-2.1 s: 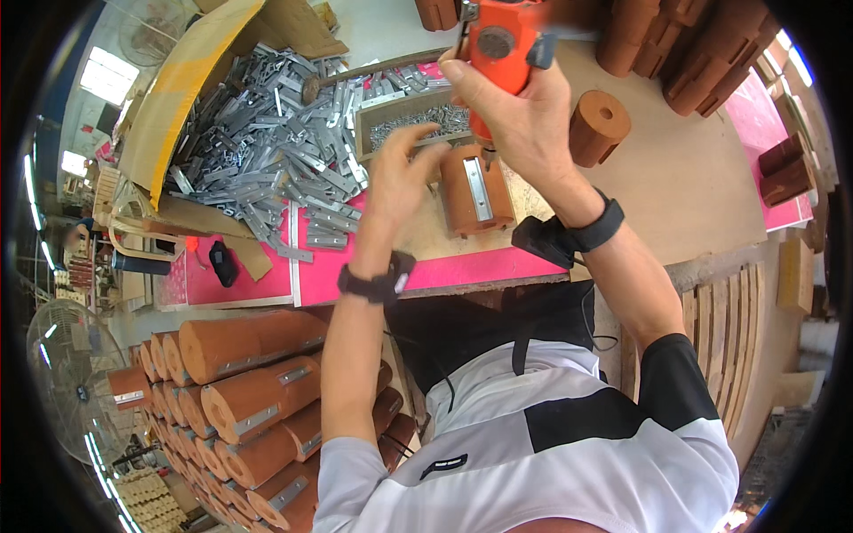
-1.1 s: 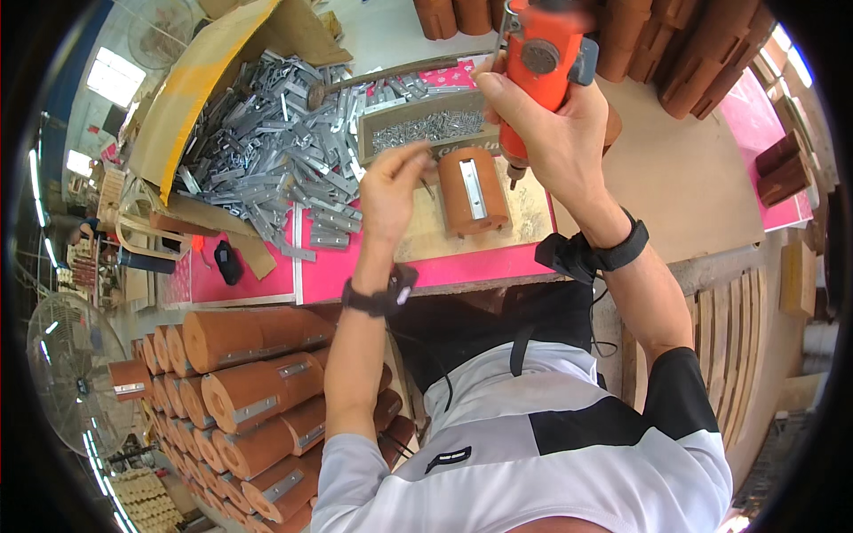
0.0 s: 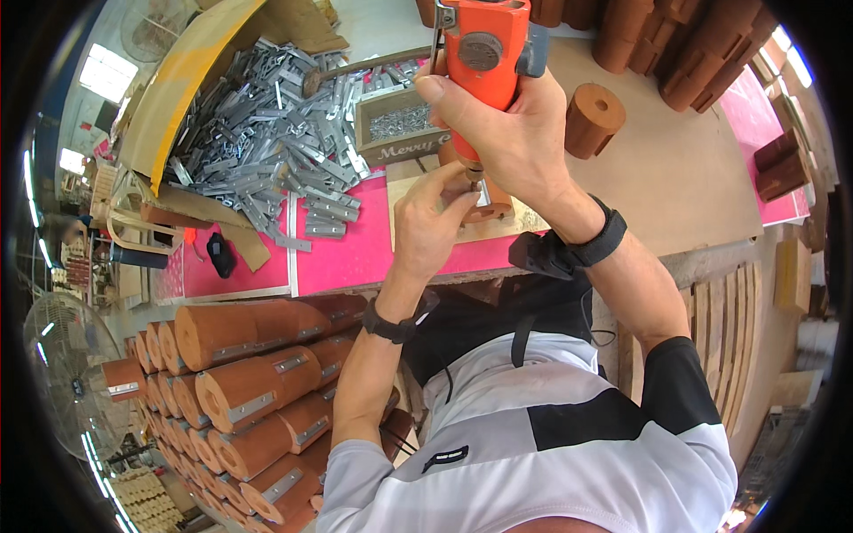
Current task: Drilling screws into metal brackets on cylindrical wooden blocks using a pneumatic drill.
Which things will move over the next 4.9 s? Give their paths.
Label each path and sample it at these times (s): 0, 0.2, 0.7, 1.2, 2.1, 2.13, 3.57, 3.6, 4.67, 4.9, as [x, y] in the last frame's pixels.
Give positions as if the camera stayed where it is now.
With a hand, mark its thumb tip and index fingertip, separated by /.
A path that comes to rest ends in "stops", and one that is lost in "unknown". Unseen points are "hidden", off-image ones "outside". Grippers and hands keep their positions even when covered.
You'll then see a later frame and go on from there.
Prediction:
orange pneumatic drill: [481, 64] [474, 65] [476, 75] [500, 93] [522, 74] [528, 77] [564, 104] [564, 104] [558, 106] [555, 104]
flat metal bracket: hidden hidden hidden hidden hidden hidden [356, 165] [360, 166] [478, 186] [477, 182]
left hand: [473, 197]/[464, 168] [469, 191]/[461, 162] [471, 190]/[468, 166] [489, 218]/[465, 151] [493, 223]/[470, 146] [493, 222]/[473, 147] [383, 175]/[362, 149] [373, 174]/[352, 154] [482, 221]/[480, 210] [485, 230]/[479, 218]
right hand: [418, 95]/[441, 64] [417, 92]/[441, 54] [423, 103]/[451, 67] [439, 115]/[448, 83] [467, 97]/[479, 66] [472, 99]/[487, 65] [511, 120]/[523, 100] [510, 122]/[522, 101] [511, 125]/[517, 94] [507, 122]/[513, 92]

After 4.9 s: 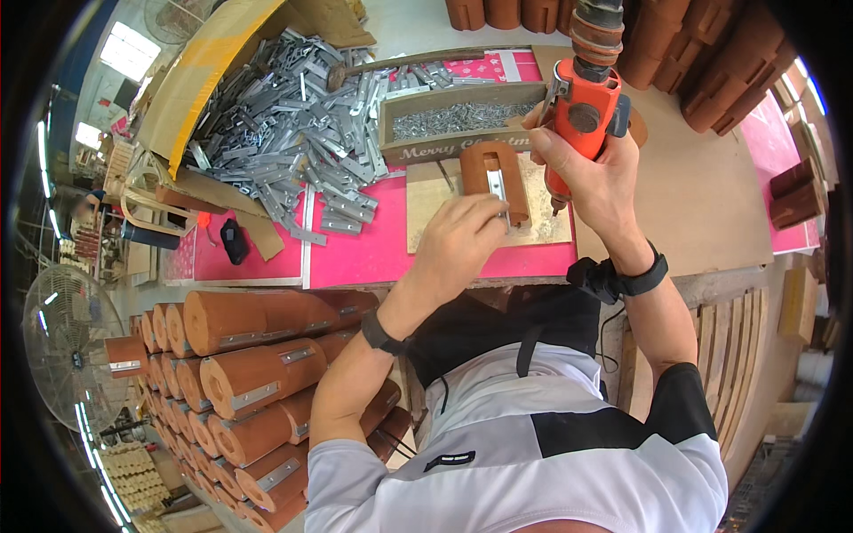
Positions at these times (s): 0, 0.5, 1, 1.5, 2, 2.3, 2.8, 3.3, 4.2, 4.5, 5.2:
orange pneumatic drill: [581, 120] [580, 114] [585, 110] [575, 86] [516, 45] [511, 50] [505, 55] [485, 50] [493, 67] [514, 70] [495, 67]
left hand: [501, 238]/[497, 226] [450, 130]/[438, 118] [445, 132]/[439, 126] [436, 129]/[437, 122] [483, 192]/[481, 168] [491, 191]/[484, 161] [491, 184]/[484, 155] [483, 168]/[482, 148] [501, 200]/[491, 150] [509, 208]/[485, 143] [504, 201]/[483, 142]
right hand: [533, 135]/[541, 104] [531, 130]/[542, 107] [535, 123]/[547, 103] [523, 99]/[537, 81] [459, 63]/[470, 50] [452, 72]/[466, 52] [442, 80]/[469, 50] [439, 76]/[472, 45] [442, 89]/[467, 56] [460, 85]/[468, 64] [452, 89]/[468, 61]

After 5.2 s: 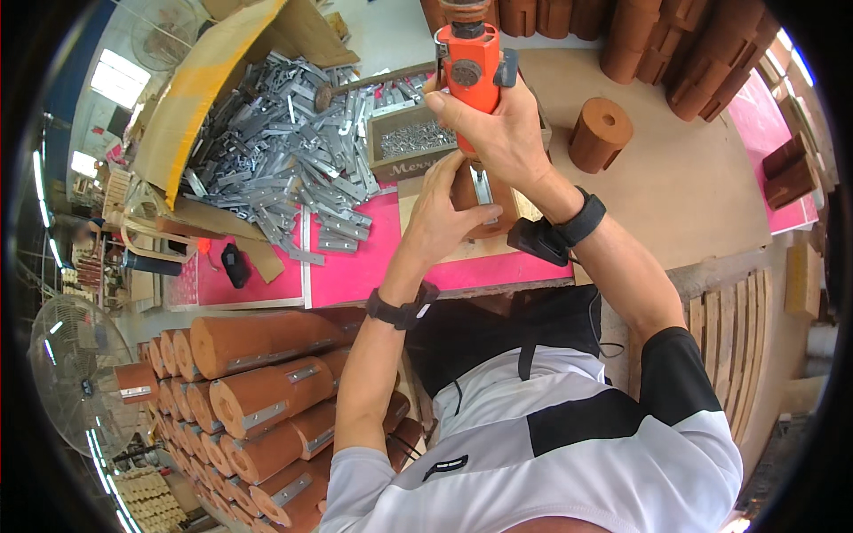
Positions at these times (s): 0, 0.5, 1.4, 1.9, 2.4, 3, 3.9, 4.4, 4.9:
orange pneumatic drill: [471, 80] [562, 96] [505, 78] [485, 87] [483, 90] [472, 97] [473, 102] [477, 100] [494, 105]
left hand: [493, 211]/[468, 154] [419, 147]/[420, 145] [470, 220]/[467, 196] [480, 218]/[473, 189] [480, 213]/[473, 185] [476, 208]/[472, 185] [478, 206]/[478, 194] [479, 205]/[478, 195] [493, 232]/[472, 166]
right hand: [429, 107]/[444, 76] [512, 109]/[529, 83] [449, 101]/[460, 74] [426, 117]/[440, 86] [425, 122]/[447, 88] [422, 130]/[449, 90] [422, 137]/[453, 92] [427, 133]/[456, 90] [435, 134]/[456, 92]

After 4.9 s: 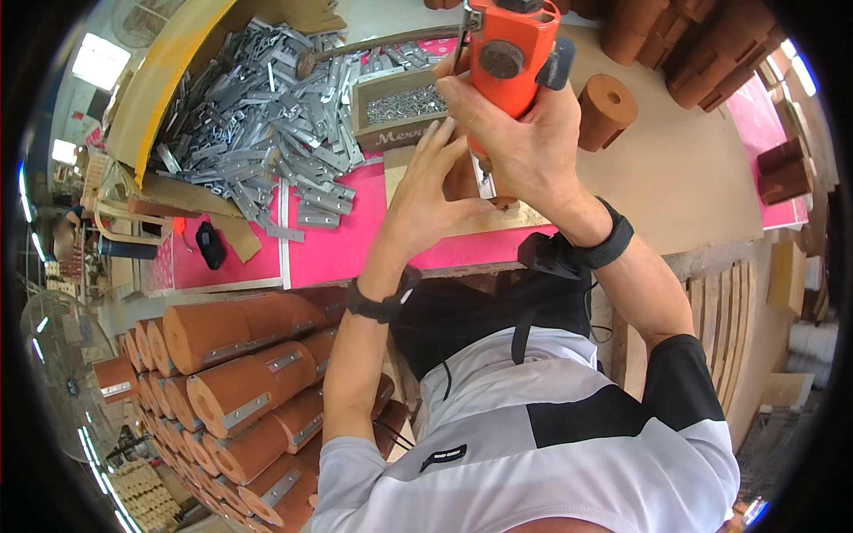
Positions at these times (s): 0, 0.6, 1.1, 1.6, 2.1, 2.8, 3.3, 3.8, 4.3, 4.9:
orange pneumatic drill: [507, 67] [510, 64] [500, 60] [535, 68] [515, 73] [573, 85] [570, 92] [568, 91] [572, 101] [570, 98]
brown cylindrical wooden block: [478, 173] [478, 173] [478, 173] [478, 173] [478, 173] [485, 177] [486, 189] [477, 168] stops
flat metal bracket: hidden hidden hidden hidden hidden hidden hidden hidden [337, 162] [474, 181]
left hand: [488, 207]/[467, 136] [493, 217]/[467, 128] [489, 217]/[465, 132] [492, 215]/[464, 128] [489, 213]/[460, 129] [494, 205]/[497, 159] [482, 240]/[483, 172] [483, 213]/[475, 143] [352, 173]/[326, 151] [471, 149]/[466, 138]
right hand: [438, 93]/[464, 50] [448, 82]/[458, 62] [445, 78]/[457, 61] [479, 77]/[483, 66] [453, 94]/[457, 77] [521, 116]/[544, 63] [526, 113]/[538, 90] [515, 113]/[527, 95] [521, 118]/[532, 99] [520, 122]/[530, 99]

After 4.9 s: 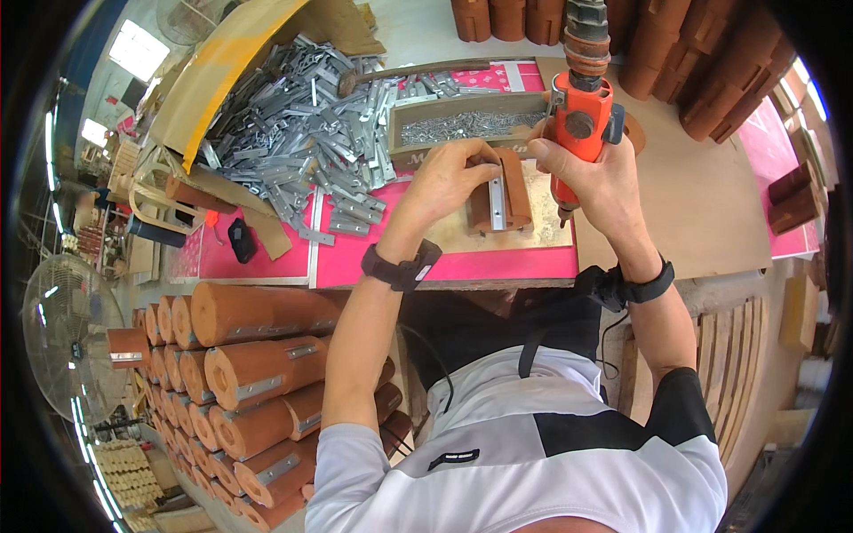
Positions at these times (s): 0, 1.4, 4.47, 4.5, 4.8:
orange pneumatic drill: [578, 128] [570, 122] [496, 61] stops
left hand: [495, 172]/[491, 162] [508, 220]/[497, 173] [492, 179]/[488, 155] stops
right hand: [535, 147]/[546, 128] [525, 140]/[539, 118] [454, 80]/[480, 60] [453, 82]/[480, 61] [452, 87]/[481, 59]

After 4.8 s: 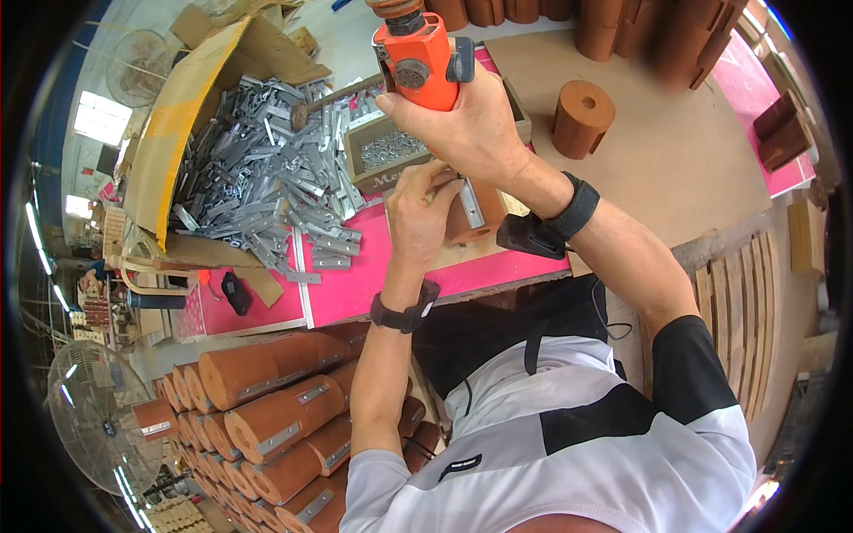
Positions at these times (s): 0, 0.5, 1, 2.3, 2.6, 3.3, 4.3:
orange pneumatic drill: [420, 73] [421, 78] [442, 87] [497, 93] [495, 91] [509, 87] [448, 90]
left hand: [456, 184]/[450, 165] [455, 186]/[448, 166] [478, 214]/[456, 159] [403, 155]/[402, 149] [397, 154]/[399, 143] [382, 175]/[372, 156] [466, 222]/[454, 196]
right hand: [380, 114]/[407, 71] [380, 118]/[409, 75] [397, 114]/[405, 90] [468, 118]/[489, 67] [469, 118]/[489, 68] [469, 123]/[490, 77] [385, 135]/[401, 98]

